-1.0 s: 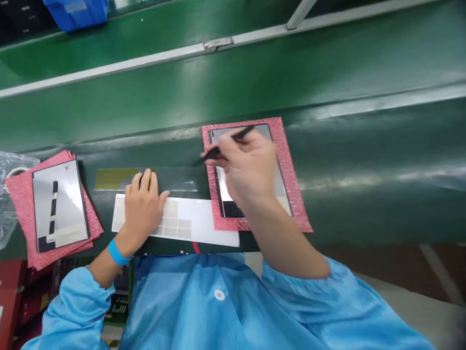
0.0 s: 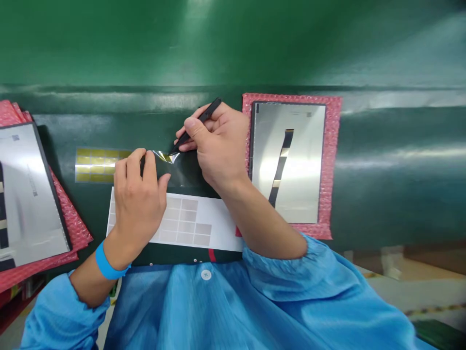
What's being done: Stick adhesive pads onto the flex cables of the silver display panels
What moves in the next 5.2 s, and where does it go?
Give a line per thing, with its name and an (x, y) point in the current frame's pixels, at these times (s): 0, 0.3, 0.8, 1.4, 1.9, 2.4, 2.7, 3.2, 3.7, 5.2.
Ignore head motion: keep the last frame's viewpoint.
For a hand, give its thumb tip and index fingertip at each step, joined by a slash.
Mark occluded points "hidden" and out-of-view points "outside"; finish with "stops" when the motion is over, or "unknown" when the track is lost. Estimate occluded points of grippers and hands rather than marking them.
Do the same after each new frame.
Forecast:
black tweezers: (195, 125) (206, 124) (330, 117) (377, 177) (366, 178) (361, 179) (362, 179) (362, 180) (386, 184) (235, 200)
small yellow tape piece: (165, 157) (168, 157) (253, 157) (312, 200) (304, 200) (304, 200) (306, 200) (306, 201) (287, 201) (289, 206)
left hand: (164, 175)/(153, 152) (163, 174)/(154, 152) (160, 161)/(146, 139) (270, 216)/(281, 196) (277, 220)/(289, 200) (276, 221)/(290, 200) (274, 221)/(287, 199) (275, 220)/(286, 201) (273, 217)/(295, 204) (195, 238)/(189, 206)
right hand: (179, 111)/(191, 121) (189, 110)/(198, 123) (353, 89)/(312, 115) (368, 161)/(358, 174) (333, 167)/(354, 177) (332, 169)/(349, 176) (332, 170)/(354, 178) (331, 169)/(358, 181) (367, 172)/(385, 182) (217, 199)/(228, 201)

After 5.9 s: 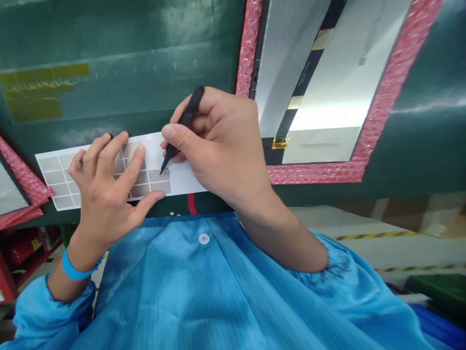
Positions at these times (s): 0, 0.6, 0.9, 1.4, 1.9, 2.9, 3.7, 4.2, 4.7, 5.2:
black tweezers: (182, 128) (175, 127) (183, 125) (434, 29) (385, 34) (379, 36) (380, 35) (401, 26) (430, 18) outside
gray adhesive pad: (159, 175) (160, 175) (159, 177) (303, 127) (287, 136) (287, 138) (285, 138) (288, 134) (274, 144) (254, 150)
left hand: (161, 194)/(151, 151) (161, 192)/(150, 151) (160, 190)/(147, 152) (232, 168)/(247, 151) (254, 157)/(272, 131) (253, 160)/(277, 140) (256, 159)/(284, 133) (251, 161)/(283, 133) (246, 161)/(278, 130) (248, 160)/(294, 131)
right hand: (142, 130)/(174, 133) (133, 132)/(168, 134) (141, 117)/(179, 130) (386, 15)/(403, 38) (312, 51)/(360, 52) (313, 59)/(355, 59) (310, 66)/(364, 61) (323, 52)/(371, 45) (353, 45)/(420, 41) (401, 30)/(444, 25)

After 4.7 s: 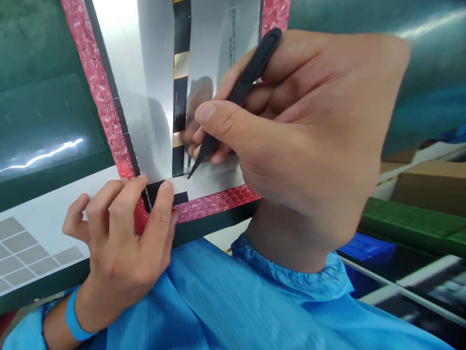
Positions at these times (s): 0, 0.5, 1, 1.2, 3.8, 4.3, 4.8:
black tweezers: (234, 100) (268, 93) (278, 89) (280, 91) (232, 63) (223, 54) (331, 45)
left hand: (157, 213)/(168, 188) (159, 211)/(185, 182) (166, 229)/(171, 187) (189, 224)/(192, 179) unknown
right hand: (192, 112)/(228, 131) (226, 98)/(247, 108) (238, 82)/(266, 97) (228, 78)/(275, 99) outside/(209, 63) outside/(199, 56) outside

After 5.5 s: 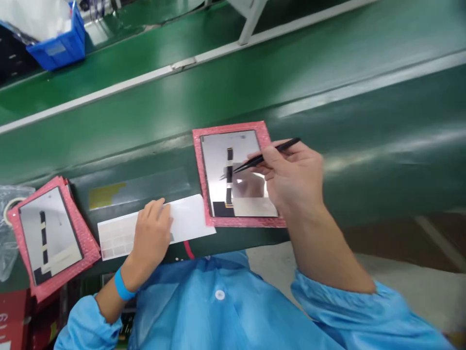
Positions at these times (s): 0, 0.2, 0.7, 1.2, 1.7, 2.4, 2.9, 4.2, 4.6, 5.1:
black tweezers: (267, 156) (177, 167) (139, 168) (138, 167) (137, 166) (266, 165) (267, 171) (272, 171) (295, 170) (293, 170)
small yellow tape piece: hidden hidden (128, 188) (128, 188) (129, 189) (243, 191) (248, 194) (246, 198) (239, 200) (241, 204)
left hand: (173, 219)/(177, 211) (148, 208)/(151, 199) (135, 198)/(128, 186) (137, 198)/(129, 187) (136, 197)/(129, 186) (168, 209)/(164, 192) (232, 213)/(232, 196) (238, 218)/(243, 199) (246, 224)/(249, 201) (229, 224)/(236, 202)
right hand: (261, 146)/(269, 150) (164, 162)/(173, 164) (129, 166)/(137, 167) (129, 165)/(135, 168) (123, 165)/(133, 167) (251, 158)/(259, 163) (252, 166)/(258, 172) (254, 166)/(266, 174) (278, 164)/(283, 170) (278, 162)/(287, 170)

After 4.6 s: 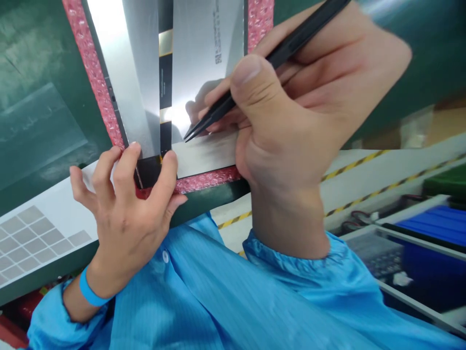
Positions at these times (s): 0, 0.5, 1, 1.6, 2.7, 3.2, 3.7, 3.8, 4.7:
black tweezers: (268, 67) (260, 68) hidden (43, 243) (206, 103) (311, 27) (248, 68) (248, 75) (205, 99)
gray adhesive pad: (79, 238) (79, 238) (79, 238) (79, 238) (177, 159) (219, 137) (189, 140) (186, 151) (161, 163)
left hand: (178, 194)/(178, 158) (156, 199)/(158, 168) (67, 256)/(26, 238) (80, 252)/(49, 231) (135, 198)/(133, 176) (151, 185)/(151, 159) (150, 185)/(166, 176) (150, 185)/(160, 178) (152, 185)/(151, 168)

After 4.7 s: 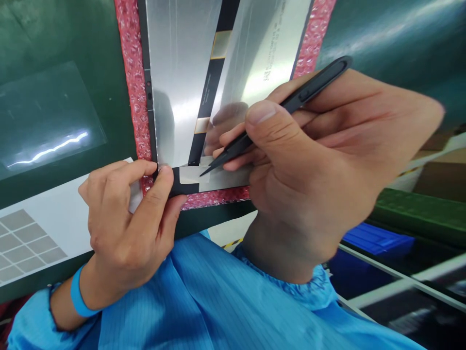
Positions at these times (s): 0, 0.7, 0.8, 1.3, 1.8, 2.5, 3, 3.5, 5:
black tweezers: (275, 116) (277, 116) (277, 115) (320, 112) (326, 110) (311, 109) (287, 127) (285, 130) hidden
silver display panel on pink bubble wrap: (222, 56) (222, 56) (222, 56) (222, 56) (222, 56) (222, 56) (216, 51) (217, 52) (233, 12)
left hand: (174, 195)/(181, 178) (174, 194)/(183, 181) (172, 195)/(183, 181) (177, 201)/(186, 177) (172, 205)/(179, 167) (157, 210)/(157, 175) (168, 184)/(174, 155) (175, 185)/(180, 154) (177, 184)/(185, 143)
right hand: (244, 105)/(243, 115) (244, 101)/(244, 115) (242, 101)/(240, 116) (287, 99)/(284, 112) (298, 88)/(300, 108) (305, 87)/(307, 111) (264, 104)/(276, 120) (266, 104)/(272, 122) unknown

